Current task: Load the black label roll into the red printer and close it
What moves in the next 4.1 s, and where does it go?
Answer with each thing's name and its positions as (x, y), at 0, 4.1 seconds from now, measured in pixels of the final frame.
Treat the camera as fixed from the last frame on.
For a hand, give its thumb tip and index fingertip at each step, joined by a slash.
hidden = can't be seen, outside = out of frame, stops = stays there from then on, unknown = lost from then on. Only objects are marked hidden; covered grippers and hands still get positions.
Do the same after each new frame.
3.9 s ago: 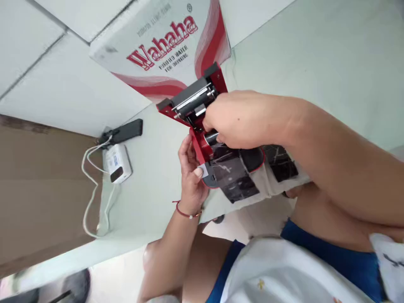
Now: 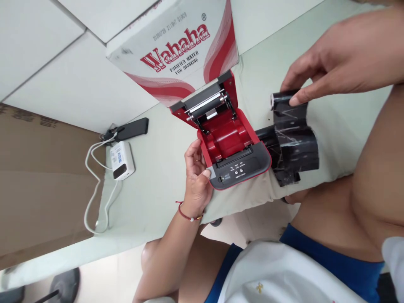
red and dark gray label printer: (227, 141) (220, 146)
left hand: (210, 172)/(199, 142) (213, 174)/(178, 123)

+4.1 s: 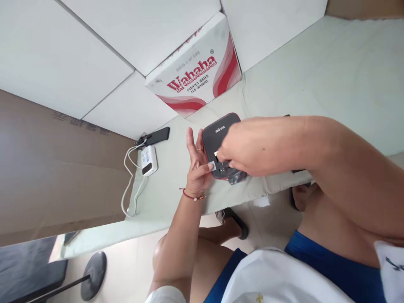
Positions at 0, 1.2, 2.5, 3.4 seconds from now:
black label roll with long tail: hidden (278, 123) (289, 130) (229, 153)
left hand: (214, 166)/(189, 128) (213, 141)/(208, 123) (211, 142)/(204, 125) (211, 142)/(204, 123)

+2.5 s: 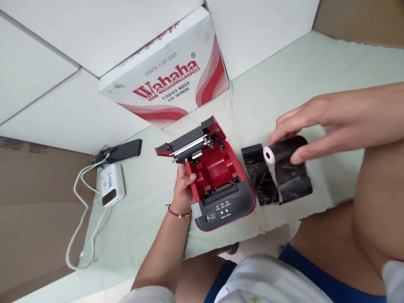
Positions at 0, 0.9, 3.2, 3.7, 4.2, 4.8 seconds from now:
red and dark gray label printer: (213, 175) (209, 178) (211, 177) (210, 176) (204, 176) (208, 177)
black label roll with long tail: (287, 158) (220, 187) hidden hidden (220, 199) (220, 188)
left hand: (196, 171)/(187, 149) (196, 173)/(187, 145) (193, 184)/(188, 171) (200, 208)/(169, 158) (191, 198)/(175, 157) (184, 190)/(179, 154)
right hand: (283, 110)/(286, 129) (219, 171)/(221, 181) unknown

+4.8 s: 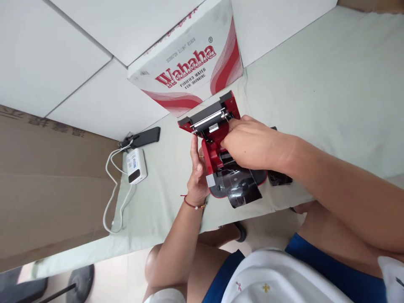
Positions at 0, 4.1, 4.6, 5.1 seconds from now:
black label roll with long tail: (234, 167) (298, 123) stops
black label roll with short tail: (279, 177) hidden hidden (234, 175)
left hand: (202, 164)/(195, 135) (191, 181)/(216, 171) (213, 179)/(185, 141) (210, 177)/(194, 141)

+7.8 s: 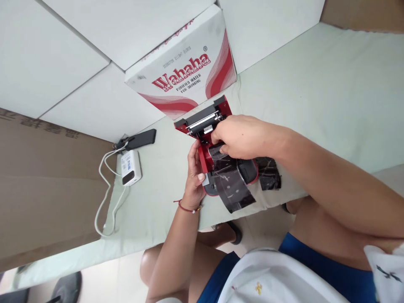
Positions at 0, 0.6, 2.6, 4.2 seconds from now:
black label roll with long tail: (222, 158) (226, 158) (225, 158) (286, 138)
left hand: (204, 175)/(198, 141) (195, 172)/(184, 138) (208, 178)/(190, 140) (205, 177)/(197, 141)
right hand: (226, 148)/(219, 150) (222, 125)/(213, 136) (236, 167)/(245, 177) (284, 128)/(276, 125)

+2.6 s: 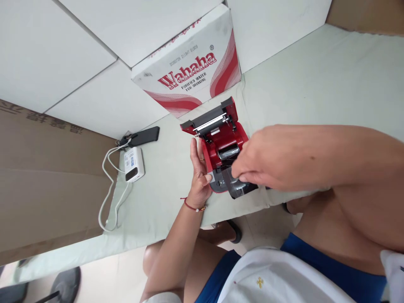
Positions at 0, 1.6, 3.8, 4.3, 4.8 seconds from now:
black label roll with long tail: (230, 157) (289, 138) (313, 183) stops
black label roll with short tail: (273, 167) (273, 167) hidden hidden (228, 173)
left hand: (213, 176)/(194, 138) (209, 175)/(201, 139) (161, 147)/(192, 137) (196, 172)/(218, 166) (211, 173)/(205, 151)
right hand: (241, 165)/(249, 176) (287, 128)/(279, 125) unknown

